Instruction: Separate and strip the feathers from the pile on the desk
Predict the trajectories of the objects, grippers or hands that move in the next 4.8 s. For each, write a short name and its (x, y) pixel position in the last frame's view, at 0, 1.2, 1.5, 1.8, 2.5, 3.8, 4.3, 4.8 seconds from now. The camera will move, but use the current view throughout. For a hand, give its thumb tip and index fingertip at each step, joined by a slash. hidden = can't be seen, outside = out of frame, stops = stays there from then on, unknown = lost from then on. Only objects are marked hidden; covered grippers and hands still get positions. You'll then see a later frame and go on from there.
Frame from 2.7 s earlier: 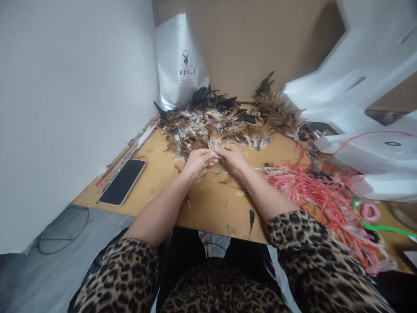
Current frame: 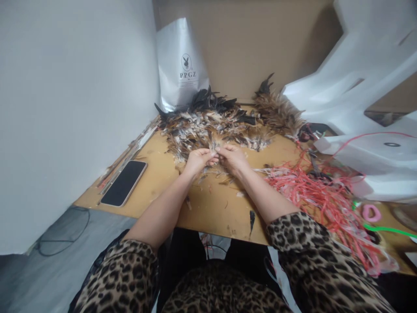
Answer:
small bunch of brown and white feathers: (214, 144) (210, 144) (215, 143) (215, 145) (198, 139) (209, 145) stops
left hand: (217, 154)/(216, 154) (214, 151)/(214, 151) (218, 154)/(218, 155) (219, 156)/(220, 157) (201, 142)/(202, 144) (212, 152)/(214, 151) stops

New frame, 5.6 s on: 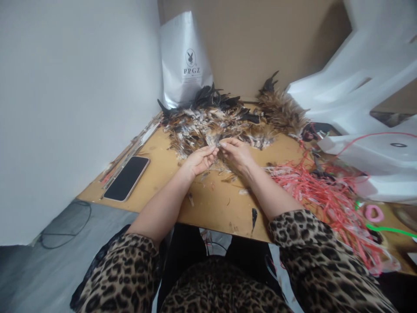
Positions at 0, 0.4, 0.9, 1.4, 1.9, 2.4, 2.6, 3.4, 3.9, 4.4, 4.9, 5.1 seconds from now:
small bunch of brown and white feathers: (213, 140) (215, 138) (216, 140) (218, 141) (216, 139) (196, 130) (198, 131) (197, 132) (199, 132) (204, 140) (211, 145) (210, 144)
left hand: (215, 150)/(215, 147) (217, 145)/(215, 148) (219, 150)/(219, 152) (221, 153)/(221, 154) (219, 149)/(219, 153) (200, 136)/(201, 138) (200, 137)/(201, 138) (200, 138)/(201, 139) (201, 136)/(203, 138) (208, 148)/(209, 148) (214, 155)/(214, 155) (212, 153)/(213, 154)
right hand: (222, 144)/(222, 143) (220, 143)/(221, 146) (218, 146)/(221, 148) (218, 147)/(222, 150) (219, 146)/(220, 147) (225, 142)/(225, 145) (221, 139)/(224, 139) (215, 144)/(218, 142) (222, 151)/(224, 156) (228, 144)/(232, 148) (224, 144)/(226, 150) (225, 143)/(225, 148)

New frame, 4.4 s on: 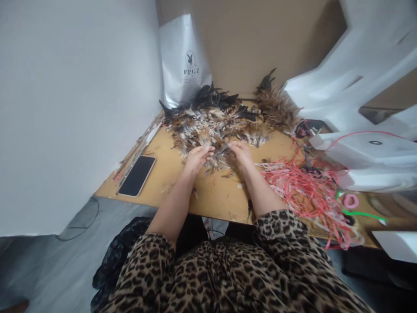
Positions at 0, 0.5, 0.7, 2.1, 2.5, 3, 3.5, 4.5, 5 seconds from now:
small bunch of brown and white feathers: (207, 141) (212, 146) (212, 145) (216, 146) (209, 144) (212, 146) (211, 146) (215, 147) (212, 145)
left hand: (210, 148)/(211, 148) (215, 154)/(215, 154) (214, 153)/(214, 153) (218, 156)/(218, 160) (212, 151)/(212, 153) (215, 155)/(216, 155) (214, 155)/(215, 155) (219, 156)/(219, 160) (215, 152)/(215, 155)
right hand: (228, 144)/(232, 147) (225, 145)/(226, 149) (225, 144)/(225, 148) (219, 150)/(222, 154) (224, 159)/(228, 162) (227, 147)/(230, 151) (224, 148)/(222, 146) (219, 151)/(222, 153) (226, 154)/(227, 154)

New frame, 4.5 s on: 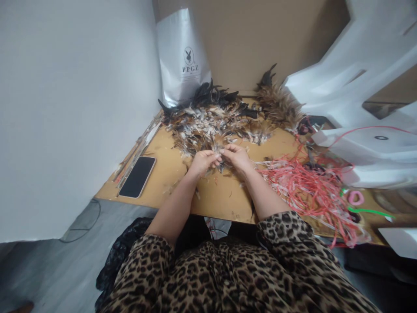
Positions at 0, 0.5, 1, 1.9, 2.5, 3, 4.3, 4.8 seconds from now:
small bunch of brown and white feathers: (216, 146) (213, 145) (208, 142) (219, 148) (203, 139) (207, 141) (215, 144) (218, 145)
left hand: (221, 156)/(221, 159) (216, 151)/(216, 155) (212, 149)/(213, 151) (219, 156)/(219, 160) (206, 146)/(206, 149) (210, 148)/(210, 150) (217, 152)/(216, 153) (221, 155)/(220, 157)
right hand: (221, 150)/(224, 153) (228, 154)/(228, 153) (224, 155)/(225, 155) (224, 155)/(223, 156) (230, 151)/(230, 154) (222, 154)/(224, 158) (220, 149)/(223, 153) (219, 151)/(221, 153)

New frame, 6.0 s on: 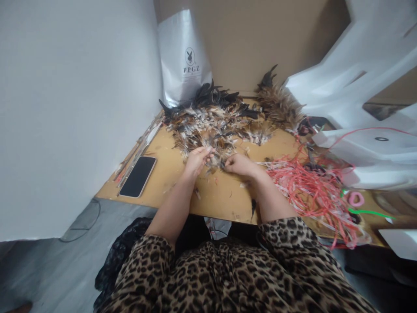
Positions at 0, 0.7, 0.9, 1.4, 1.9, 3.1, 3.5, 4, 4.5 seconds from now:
small bunch of brown and white feathers: (209, 143) (217, 146) (218, 146) (220, 146) (219, 144) (217, 148) stops
dark-tipped feather: (222, 163) (222, 145) (221, 145) hidden hidden hidden hidden hidden hidden
left hand: (211, 149)/(212, 150) (218, 154)/(220, 154) (219, 154)/(220, 154) (222, 155)/(221, 158) (220, 153)/(220, 156) (217, 155)/(219, 156) (218, 157)/(221, 158) stops
right hand: (226, 170)/(227, 171) (223, 151)/(223, 151) (222, 151)/(222, 151) (222, 151)/(224, 154) (223, 150)/(223, 152) (227, 151)/(227, 153) (222, 153)/(222, 156) (224, 153)/(225, 154) (223, 150)/(224, 153)

